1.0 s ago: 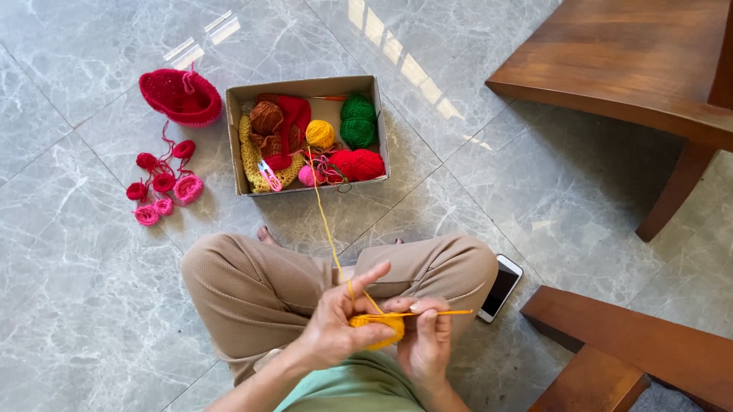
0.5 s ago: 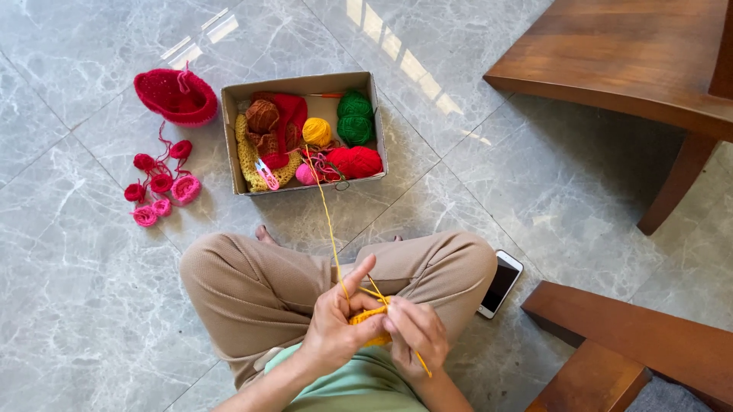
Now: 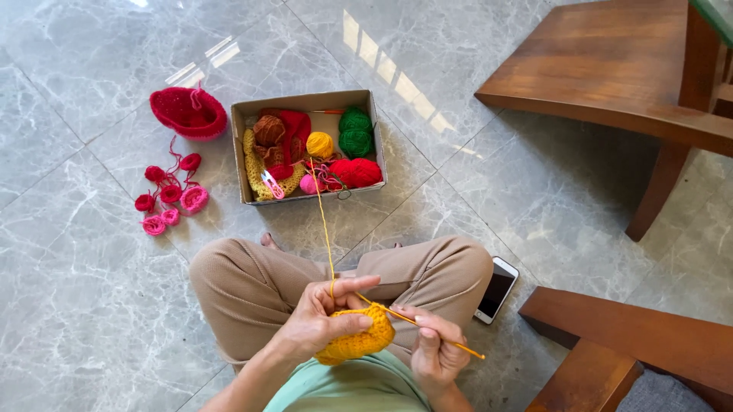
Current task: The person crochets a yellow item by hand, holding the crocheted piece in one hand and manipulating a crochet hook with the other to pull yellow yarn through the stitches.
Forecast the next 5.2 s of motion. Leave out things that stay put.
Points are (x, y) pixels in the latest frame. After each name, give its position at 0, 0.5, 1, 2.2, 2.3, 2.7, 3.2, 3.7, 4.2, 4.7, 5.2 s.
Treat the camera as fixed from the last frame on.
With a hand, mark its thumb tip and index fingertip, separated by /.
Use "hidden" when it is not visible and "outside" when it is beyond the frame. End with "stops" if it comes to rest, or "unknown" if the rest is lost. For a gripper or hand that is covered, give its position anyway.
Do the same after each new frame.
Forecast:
yellow crocheted piece: (362, 335) (373, 329) (359, 318) (346, 353) (347, 352) (373, 322) (364, 323) (374, 329) (367, 337) (358, 348) (383, 335)
gold crochet hook: (426, 327) (409, 316) (408, 303) (422, 322) (421, 319) (400, 302) (398, 306) (398, 311) (395, 315) (377, 328) (408, 328)
left hand: (367, 325)/(377, 283) (381, 326)/(373, 262) (365, 304)/(367, 249) (346, 336)/(381, 297) (344, 333)/(376, 305) (373, 332)/(384, 268) (354, 327)/(354, 266) (295, 305)/(287, 317) (314, 284)/(319, 239) (250, 280)/(245, 314) (293, 307)/(292, 305)
right hand: (425, 330)/(422, 321) (400, 316)/(398, 306) (398, 306)/(398, 295) (431, 325)/(422, 316) (437, 318)/(423, 312) (404, 301)/(397, 296) (401, 302)/(392, 301) (394, 310)/(389, 307) (393, 313)/(386, 312) (373, 327)/(367, 326) (404, 326)/(400, 325)

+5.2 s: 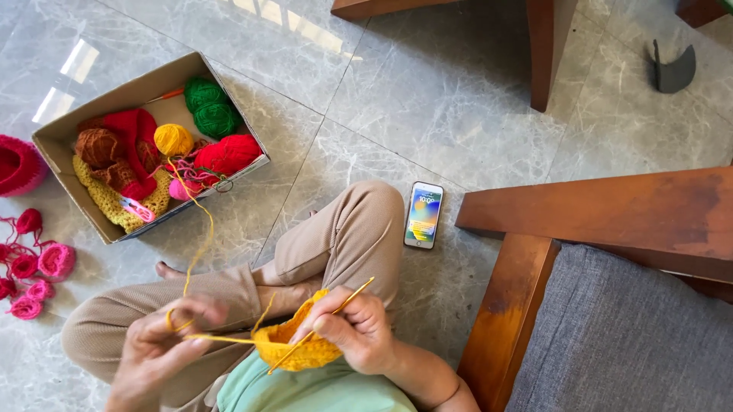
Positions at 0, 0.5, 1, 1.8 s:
yellow crocheted piece: (295, 343) (270, 361) (273, 361) (279, 340)
gold crochet hook: (322, 324) (290, 342) (290, 335) (300, 313)
left hand: (206, 346)/(204, 345) (135, 365)/(150, 272) (219, 326)/(238, 317) (274, 350)/(223, 270)
right hand: (317, 323)/(313, 324) (281, 344)/(276, 342) (283, 337)/(278, 339) (293, 313)/(290, 308)

